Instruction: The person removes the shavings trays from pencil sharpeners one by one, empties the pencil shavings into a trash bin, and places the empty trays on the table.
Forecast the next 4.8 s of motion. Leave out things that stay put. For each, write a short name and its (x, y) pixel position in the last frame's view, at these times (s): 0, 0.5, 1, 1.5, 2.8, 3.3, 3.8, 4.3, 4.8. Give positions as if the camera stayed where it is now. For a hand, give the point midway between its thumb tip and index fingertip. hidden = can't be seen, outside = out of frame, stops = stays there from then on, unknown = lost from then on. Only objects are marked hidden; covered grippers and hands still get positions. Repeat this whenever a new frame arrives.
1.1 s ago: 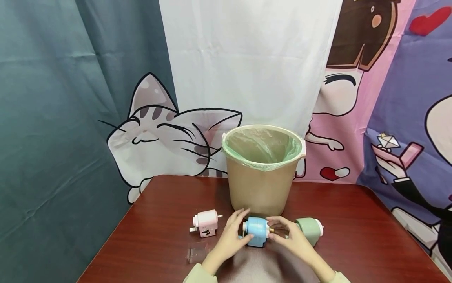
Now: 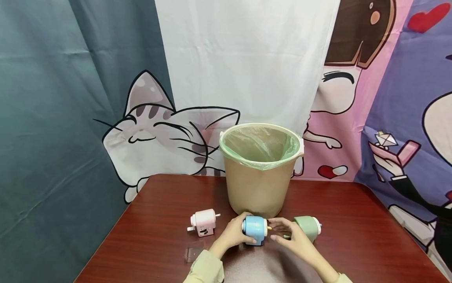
blue pencil sharpener: (254, 230) (252, 230) (252, 222) (245, 211) (251, 218) (252, 221) stops
left hand: (255, 231) (252, 231) (252, 222) (243, 208) (251, 216) (252, 220) stops
right hand: (269, 230) (273, 229) (272, 226) (268, 224) (262, 224) (261, 229) (261, 228) (262, 233) (261, 230)

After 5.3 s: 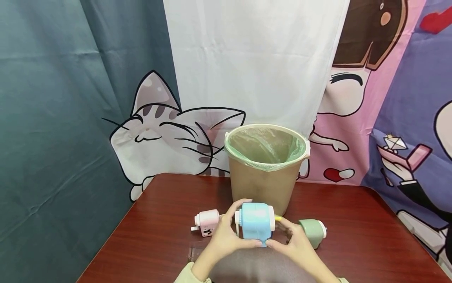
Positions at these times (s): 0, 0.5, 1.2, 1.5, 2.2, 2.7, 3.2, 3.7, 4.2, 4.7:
blue pencil sharpener: (256, 222) (254, 228) (253, 224) (251, 226) (248, 225) (246, 221) (243, 220) (241, 217) (244, 216) (250, 218)
clear blue shavings tray: hidden (268, 243) (268, 237) (268, 235) (267, 233) (267, 228) (267, 226) (276, 228) (286, 228) (291, 226)
left hand: (257, 223) (256, 229) (254, 226) (253, 227) (250, 225) (247, 220) (243, 218) (240, 216) (245, 216) (250, 218)
right hand: (267, 231) (267, 235) (268, 232) (268, 232) (270, 230) (271, 228) (272, 227) (282, 231) (292, 231) (298, 229)

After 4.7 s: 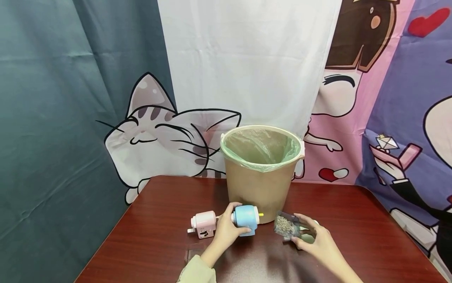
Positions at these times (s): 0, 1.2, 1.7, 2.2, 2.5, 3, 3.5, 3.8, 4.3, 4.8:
blue pencil sharpener: (246, 219) (255, 229) stops
clear blue shavings tray: (287, 226) (289, 222) (289, 220) (290, 218) (290, 215) (290, 214) (290, 210) (287, 205) (282, 189) (280, 156)
left hand: (246, 219) (254, 230) (255, 231) (256, 230) (252, 212) (223, 159) (221, 138) stops
right hand: (294, 229) (295, 224) (296, 222) (298, 220) (299, 218) (299, 215) (298, 211) (296, 205) (292, 188) (289, 155)

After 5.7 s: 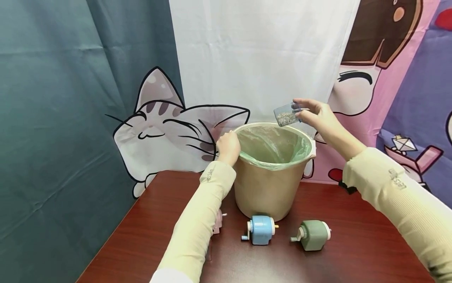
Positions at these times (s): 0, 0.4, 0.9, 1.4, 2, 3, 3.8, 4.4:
clear blue shavings tray: (287, 115) (285, 111) (283, 116) (285, 121) (282, 122) (285, 120) (280, 124) (283, 125)
right hand: (295, 106) (290, 103) (284, 109) (280, 116) (278, 123) (280, 121) (284, 122) (291, 123)

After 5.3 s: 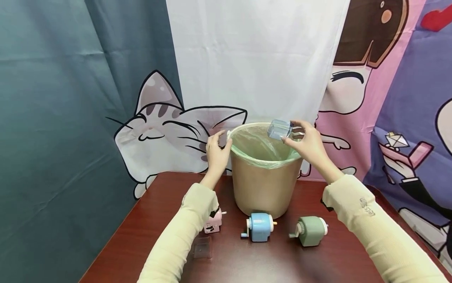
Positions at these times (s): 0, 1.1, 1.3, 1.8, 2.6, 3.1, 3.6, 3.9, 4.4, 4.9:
clear blue shavings tray: (280, 130) (272, 173) (272, 181) (266, 210) (259, 242) (257, 248) (255, 252) stops
left hand: (227, 135) (226, 178) (225, 185) (218, 201) (214, 214) (216, 217) (216, 219) (218, 220) (227, 221) (256, 226)
right hand: (287, 130) (281, 177) (281, 187) (273, 213) (265, 244) (263, 251) (261, 253) (261, 253) (268, 240) (295, 228)

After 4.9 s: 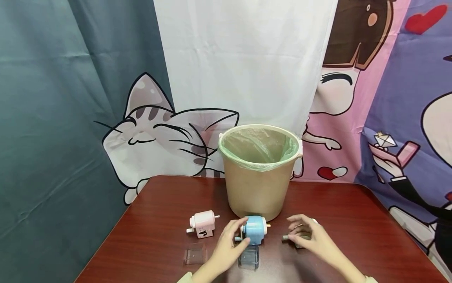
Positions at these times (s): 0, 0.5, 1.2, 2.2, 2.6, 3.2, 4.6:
green pencil sharpener: (304, 233) (304, 233) (304, 233) (306, 233) (310, 226) (324, 220) (306, 218)
left hand: (249, 230) (280, 231) (303, 231) (305, 232) (308, 224) (319, 214) (302, 217)
right hand: (288, 230) (317, 232) (330, 237) (330, 240) (332, 238) (335, 232) (315, 229)

